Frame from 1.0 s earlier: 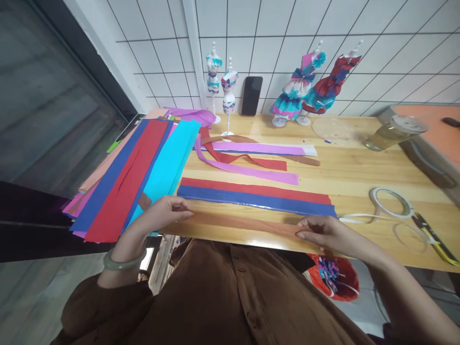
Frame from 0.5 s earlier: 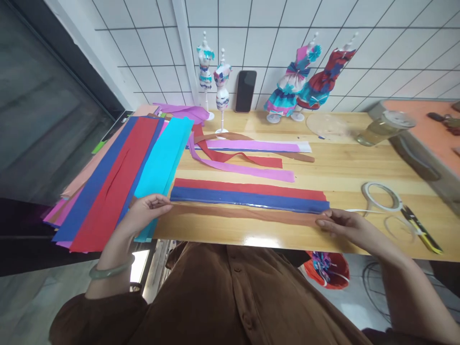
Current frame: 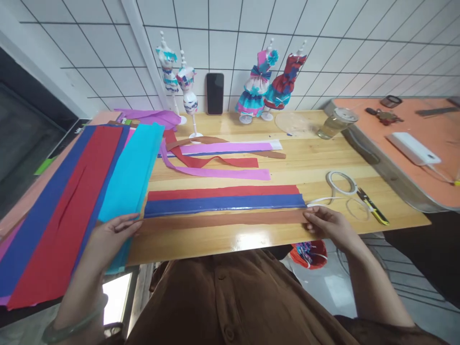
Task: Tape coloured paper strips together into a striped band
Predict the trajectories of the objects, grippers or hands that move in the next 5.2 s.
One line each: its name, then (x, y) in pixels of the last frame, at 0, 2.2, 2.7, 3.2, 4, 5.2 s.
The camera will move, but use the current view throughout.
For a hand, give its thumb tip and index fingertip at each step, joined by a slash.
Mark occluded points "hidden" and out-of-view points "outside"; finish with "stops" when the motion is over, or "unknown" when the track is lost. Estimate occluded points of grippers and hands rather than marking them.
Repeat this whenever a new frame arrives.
brown paper strip: (229, 218) (230, 214) (231, 213) (226, 223) (179, 228) (186, 222)
left hand: (145, 222)/(140, 215) (146, 216)/(139, 205) (146, 216)/(139, 205) (144, 230)/(144, 213) (134, 230)/(132, 211) (143, 221)/(146, 207)

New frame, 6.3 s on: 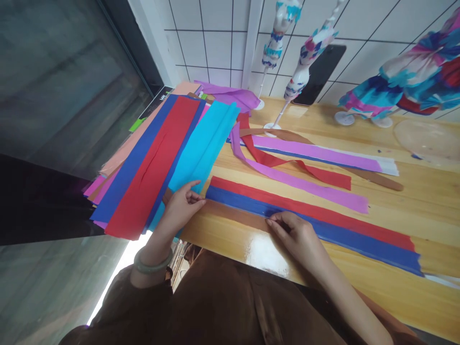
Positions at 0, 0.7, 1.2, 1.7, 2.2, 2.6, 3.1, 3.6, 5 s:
brown paper strip: (262, 224) (262, 224) (263, 223) (263, 223) (263, 224) (263, 223) (262, 223) (262, 222) (275, 230)
left hand: (207, 200)/(201, 181) (208, 199)/(200, 180) (208, 198)/(202, 182) (208, 198)/(202, 182) (209, 198)/(203, 181) (209, 198)/(203, 181) (208, 198)/(202, 180) (208, 198)/(203, 180) (269, 239)/(272, 224)

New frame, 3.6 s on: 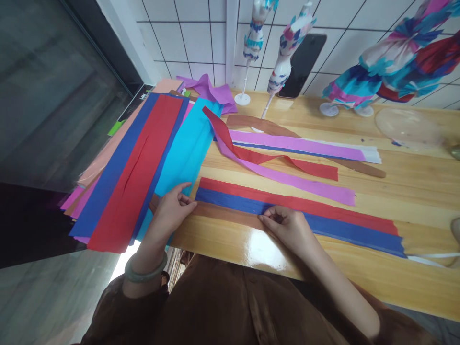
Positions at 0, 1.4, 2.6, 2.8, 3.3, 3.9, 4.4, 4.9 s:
brown paper strip: (254, 221) (267, 229) (279, 227) (281, 229) (285, 234) (288, 235) (291, 234) (294, 232)
left hand: (197, 201)/(191, 183) (261, 238)/(264, 223) (260, 237)/(264, 222) (259, 236)/(263, 221) (259, 235)/(264, 223) (263, 233)/(263, 226) (274, 221)/(275, 217) (277, 218)/(272, 221)
right hand: (263, 217)/(265, 223) (263, 218)/(265, 220) (284, 215)/(276, 213) (288, 220)/(281, 216) (313, 242)/(303, 233) (329, 261)/(312, 247) (334, 251)/(319, 241) (338, 242)/(327, 236)

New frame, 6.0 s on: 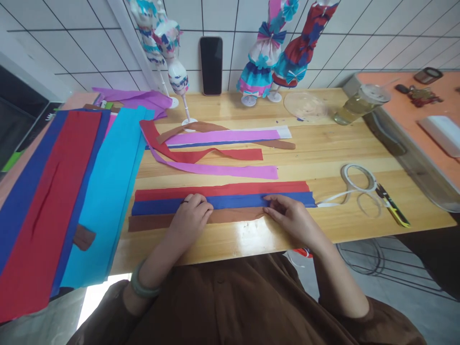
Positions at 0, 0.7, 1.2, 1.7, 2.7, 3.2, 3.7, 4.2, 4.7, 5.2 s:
left hand: (211, 209)/(212, 213) (211, 210)/(212, 210) (221, 216)/(221, 213) (264, 239)/(266, 219) (267, 236)/(267, 219) (269, 236)/(269, 216) stops
right hand: (267, 209)/(264, 200) (268, 208)/(265, 200) (268, 208)/(265, 200) (269, 208)/(265, 200) (273, 205)/(268, 199) (287, 195)/(280, 191) unknown

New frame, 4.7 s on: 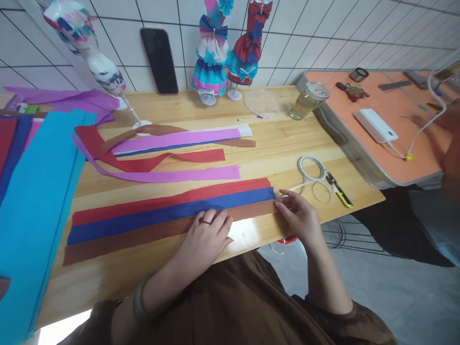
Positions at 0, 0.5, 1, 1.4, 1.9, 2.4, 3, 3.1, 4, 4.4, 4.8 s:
left hand: (231, 239)/(231, 220) (230, 238)/(232, 220) (230, 239)/(232, 220) (231, 238)/(232, 221) (231, 239)/(232, 221) (230, 239)/(232, 221) (222, 253)/(220, 225) (214, 256)/(212, 227) (126, 268)/(115, 238) (103, 268)/(83, 244) (87, 270)/(68, 245)
right hand: (277, 203)/(279, 191) (276, 202)/(277, 190) (275, 201)/(279, 188) (276, 200)/(280, 187) (281, 209)/(284, 192) (260, 221)/(268, 199) (232, 236)/(232, 211) (230, 236)/(231, 211) (206, 249)/(203, 222) (201, 252)/(198, 224) (227, 237)/(228, 212)

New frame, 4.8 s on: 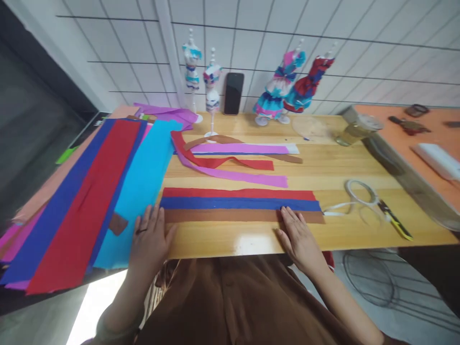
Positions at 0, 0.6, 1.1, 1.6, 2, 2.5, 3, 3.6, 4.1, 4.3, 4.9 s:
left hand: (174, 226)/(165, 206) (182, 224)/(173, 202) (225, 219)/(220, 196) (230, 224)/(225, 199) (212, 226)/(203, 201) (209, 230)/(202, 205) (203, 230)/(194, 204) (202, 229)/(194, 203) (201, 228)/(191, 203) (199, 228)/(188, 202) (189, 224)/(173, 202)
right hand: (277, 232)/(280, 210) (302, 225)/(308, 207) (259, 221)/(260, 198) (253, 225)/(254, 201) (274, 223)/(280, 201) (278, 230)/(282, 207) (289, 232)/(296, 212) (280, 229)/(295, 210) (295, 225)/(310, 212) (299, 226)/(313, 213) (373, 222)/(370, 216)

